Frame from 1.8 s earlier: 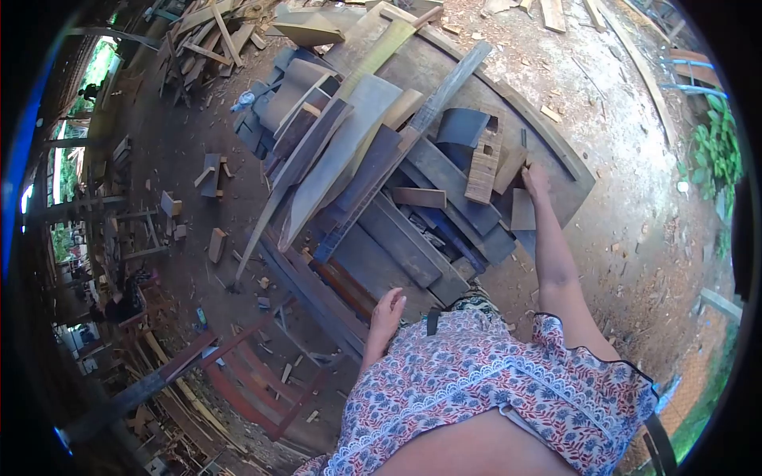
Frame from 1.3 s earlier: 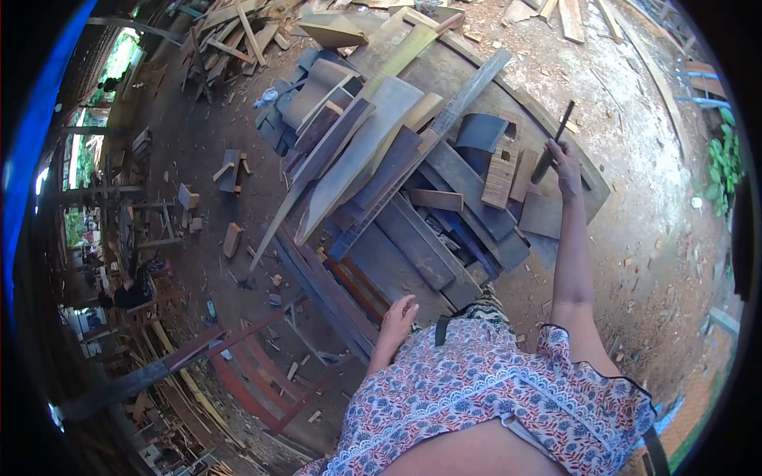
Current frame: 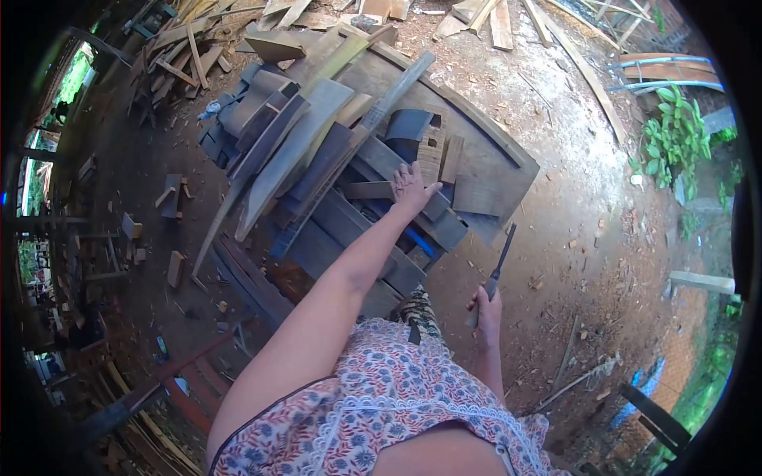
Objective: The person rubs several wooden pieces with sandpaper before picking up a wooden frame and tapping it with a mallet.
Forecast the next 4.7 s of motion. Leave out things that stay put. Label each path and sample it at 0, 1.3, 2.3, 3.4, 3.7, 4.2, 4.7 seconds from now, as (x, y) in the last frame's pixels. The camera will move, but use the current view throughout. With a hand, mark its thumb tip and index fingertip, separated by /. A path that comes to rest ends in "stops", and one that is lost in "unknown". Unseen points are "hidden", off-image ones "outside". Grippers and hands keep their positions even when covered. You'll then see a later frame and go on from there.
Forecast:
wooden-handled chisel: (493, 278) (567, 139) (461, 281) (308, 292) (297, 309) (271, 295) (272, 295)
wooden frame with square holes: (430, 152) (365, 244) (358, 228) (342, 236) (342, 236) (342, 236) (349, 230)
left hand: (438, 189)/(417, 164) (327, 278)/(347, 275) (312, 241)/(339, 244) (293, 328)/(284, 288) (295, 321)/(285, 302) (266, 295)/(268, 285) (260, 294)/(266, 285)
right hand: (479, 287)/(479, 284) (557, 134)/(552, 127) (461, 274)/(458, 267) (326, 274)/(314, 275) (318, 287)/(307, 291) (371, 312)/(365, 307) (357, 235)/(357, 222)

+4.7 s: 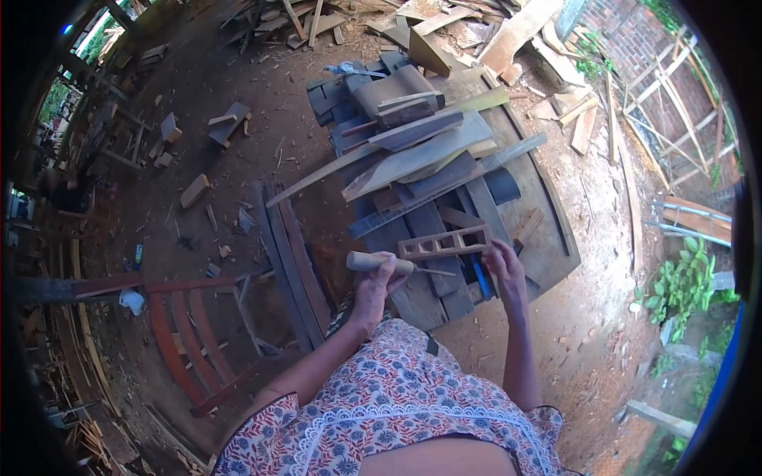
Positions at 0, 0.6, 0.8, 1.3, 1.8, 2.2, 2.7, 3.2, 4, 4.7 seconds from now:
wooden-handled chisel: (395, 265) (363, 204) (359, 191) (345, 184) (391, 243) (386, 260) (391, 261) (397, 263) (392, 259) (403, 260)
rectangular wooden mallet block: (417, 131) (417, 131) (419, 135) (482, 141) (500, 346) (486, 336) (385, 296) (384, 289) (371, 300) (402, 289)
left hand: (388, 259)/(388, 254) (373, 206)/(375, 202) (368, 193)/(372, 190) (350, 184)/(353, 181) (397, 241)/(394, 235) (396, 259)/(392, 251) (402, 264)/(399, 256) (405, 264)/(401, 253) (400, 261)/(394, 250) (403, 269)/(400, 258)
right hand: (493, 250)/(489, 240) (414, 117)/(421, 142) (415, 123)/(419, 141) (492, 134)/(476, 132) (508, 344)/(493, 343) (487, 332)/(482, 332) (411, 327)/(424, 292) (401, 321)/(398, 287) (391, 336)/(392, 298) (409, 326)/(421, 289)

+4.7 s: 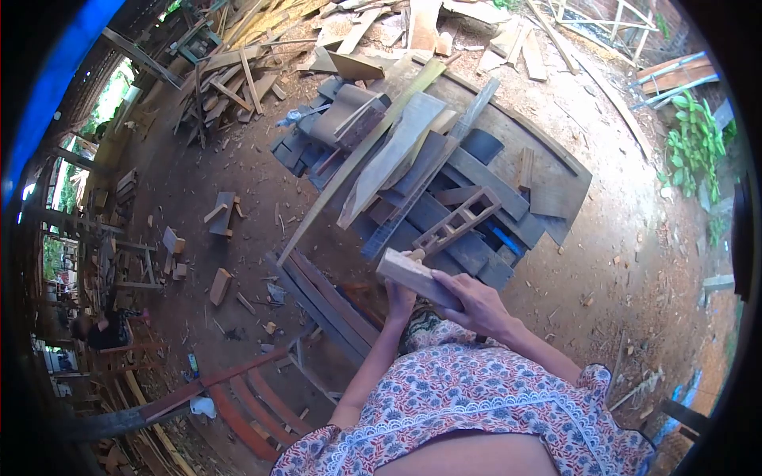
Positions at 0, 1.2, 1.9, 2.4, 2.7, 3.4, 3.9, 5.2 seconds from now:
wooden-handled chisel: (416, 256) (391, 240) (448, 188) (466, 190) (448, 188) (467, 201) (467, 205) (434, 189)
rectangular wooden mallet block: (423, 281) (515, 268) (533, 285) (538, 231) (498, 234) (540, 268) (515, 218) (437, 180)
left hand: (419, 264)/(412, 255) (402, 238)/(392, 232) (462, 194)/(453, 187) (474, 198)/(471, 194) (459, 194)/(455, 192) (475, 209)/(471, 204) (474, 214)/(474, 208) (446, 191)/(436, 176)
right hand: (445, 313)/(438, 273) (516, 299)/(529, 266) (528, 301)/(548, 271) (523, 256)/(549, 224) (493, 250)/(509, 214) (533, 283)/(558, 252) (504, 251)/(528, 211) (459, 216)/(457, 174)

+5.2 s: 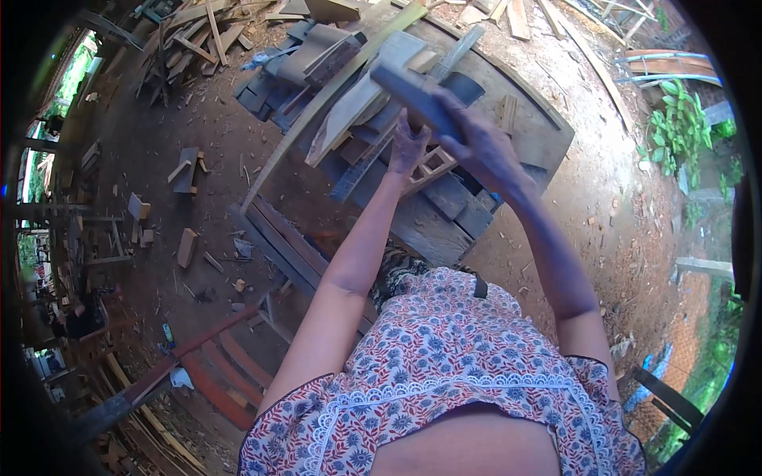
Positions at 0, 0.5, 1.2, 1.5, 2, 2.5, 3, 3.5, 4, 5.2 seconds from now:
wooden-handled chisel: (414, 123) (401, 113) (384, 145) (377, 151) (363, 179) (383, 173) (369, 183) (371, 189) hidden (395, 171)
rectangular wooden mallet block: (423, 105) (466, 129) (426, 98) (365, 126) (474, 146) (413, 121) (381, 163) (459, 156) (389, 184) (513, 201)
left hand: (427, 125)/(416, 110) (419, 119)/(408, 108) (397, 140)/(374, 132) (398, 147)/(377, 136) (362, 171)/(354, 171) (397, 167)/(381, 164) (384, 179)/(367, 174) (372, 184)/(360, 184) (398, 191)/(388, 184) (416, 169)/(393, 159)
right hand: (447, 145)/(446, 100) (471, 157)/(483, 113) (454, 150)/(459, 90) (401, 161)/(377, 115) (486, 182)/(489, 138) (453, 168)/(451, 107) (413, 186)/(391, 145) (478, 194)/(480, 145) (424, 222)/(409, 171) (510, 217)/(527, 184)

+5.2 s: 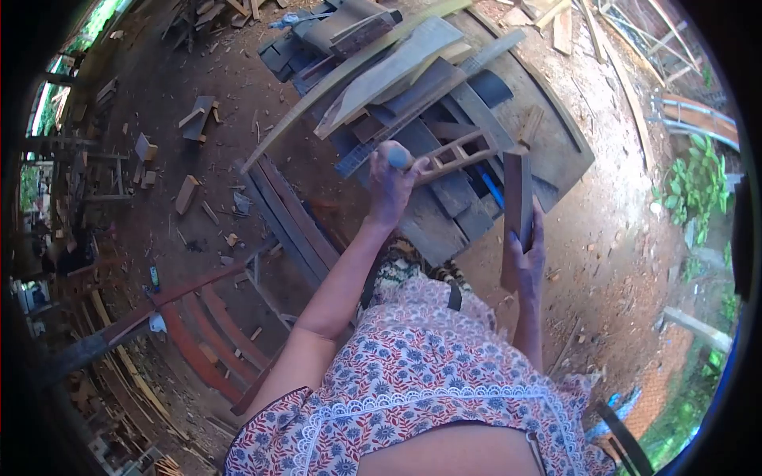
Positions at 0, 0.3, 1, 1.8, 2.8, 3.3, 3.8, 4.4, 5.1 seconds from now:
wooden-handled chisel: (402, 161) (402, 156) (406, 189) (420, 205) (488, 158) (495, 156) (492, 153) (481, 158) (419, 181)
rectangular wooden mallet block: (517, 217) (489, 198) (488, 149) (518, 178) (572, 163) (588, 156) (589, 156) (530, 175) (535, 173)
left hand: (425, 162)/(403, 148) (412, 158)/(399, 148) (418, 188)/(402, 183) (431, 198)/(414, 197) (492, 165)/(479, 149) (496, 163)/(487, 143) (495, 163)/(487, 141) (487, 161)/(477, 142) (433, 174)/(414, 177)
right hand: (510, 233)/(535, 203) (483, 215)/(505, 180) (493, 169)/(493, 129) (543, 204)/(534, 170) (576, 180)/(580, 145) (585, 183)/(602, 146) (586, 184)/(600, 145) (544, 193)/(544, 155) (541, 187)/(543, 149)

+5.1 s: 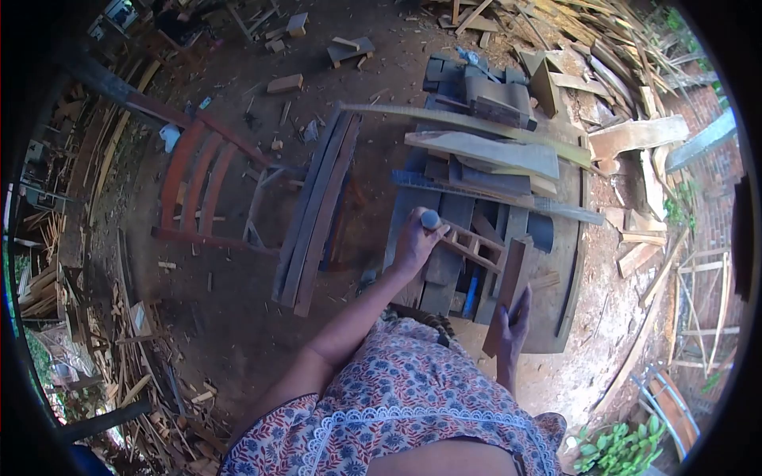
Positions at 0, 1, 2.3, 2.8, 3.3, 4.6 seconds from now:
wooden-handled chisel: (432, 223) hidden (421, 184) (420, 155) (400, 175) (422, 120)
rectangular wooden mallet block: (507, 295) (434, 223) (440, 239) (434, 334) (432, 335) (525, 242)
left hand: (445, 228)/(432, 217) (437, 223)/(440, 206) (436, 192)/(434, 190) (436, 162)/(425, 166) (414, 187)/(403, 184) (436, 133)/(432, 123)
right hand: (502, 307)/(528, 286) (417, 260)/(454, 235) (423, 274)/(457, 251) (416, 338)/(446, 345) (409, 346)/(442, 348) (523, 236)/(538, 255)

